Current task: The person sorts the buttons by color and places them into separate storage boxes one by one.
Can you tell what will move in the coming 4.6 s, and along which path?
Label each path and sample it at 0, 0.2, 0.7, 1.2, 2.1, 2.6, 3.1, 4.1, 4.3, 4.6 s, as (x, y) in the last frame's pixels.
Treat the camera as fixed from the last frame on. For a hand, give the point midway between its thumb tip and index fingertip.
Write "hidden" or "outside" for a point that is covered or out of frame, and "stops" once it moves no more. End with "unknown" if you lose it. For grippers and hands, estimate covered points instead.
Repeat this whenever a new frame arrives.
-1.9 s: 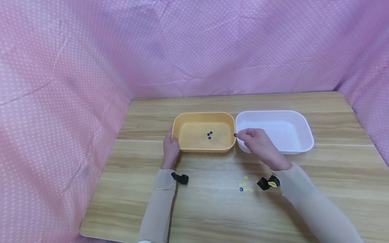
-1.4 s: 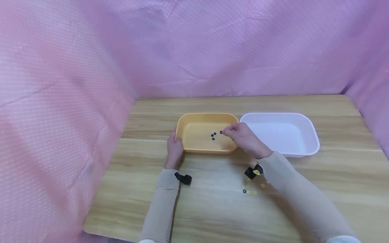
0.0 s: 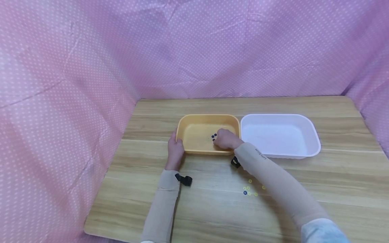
right hand: (217, 144) (217, 144) (220, 133) (262, 159) (270, 170) (271, 169) (270, 171) (271, 172) (272, 173) (275, 173)

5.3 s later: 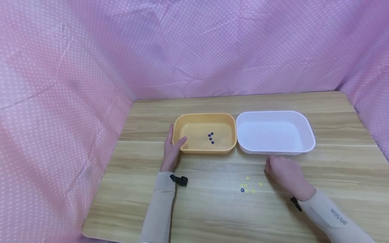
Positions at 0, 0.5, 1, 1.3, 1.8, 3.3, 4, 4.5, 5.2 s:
dark blue button: hidden hidden (265, 164) (262, 162) (257, 161) (254, 153) (245, 143) (232, 134) (220, 130)
right hand: (273, 169) (273, 168) (271, 168) (266, 166) (260, 164) (256, 155) (246, 144) (232, 135) (222, 131)

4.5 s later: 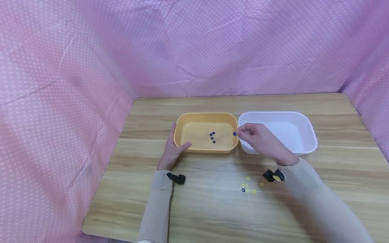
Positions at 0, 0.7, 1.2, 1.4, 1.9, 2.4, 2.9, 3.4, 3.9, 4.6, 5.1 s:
dark blue button: (235, 134) (222, 130) hidden hidden hidden hidden (216, 136) stops
right hand: (235, 134) (224, 131) (219, 137) (217, 137) (217, 137) (217, 138) (216, 124) (235, 128) (247, 174) (242, 193) (242, 189)

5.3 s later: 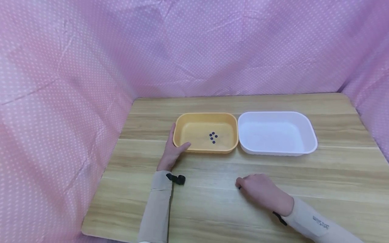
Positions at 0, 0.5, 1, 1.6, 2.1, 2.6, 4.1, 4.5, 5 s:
dark blue button: (239, 188) hidden hidden hidden (238, 178) (239, 164) (226, 132) (215, 127) (203, 123)
right hand: (240, 188) (244, 188) (245, 187) (243, 186) (240, 181) (240, 167) (230, 138) (219, 131) (204, 125)

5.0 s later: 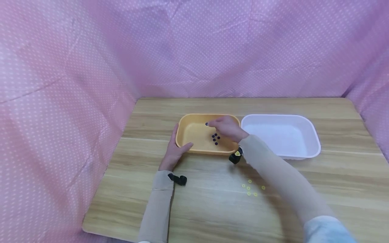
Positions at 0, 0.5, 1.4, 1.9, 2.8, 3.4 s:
dark blue button: (207, 124) (208, 126) (213, 132) (214, 132) stops
right hand: (208, 126) (210, 129) (216, 133) (217, 131) (251, 150) (266, 188)

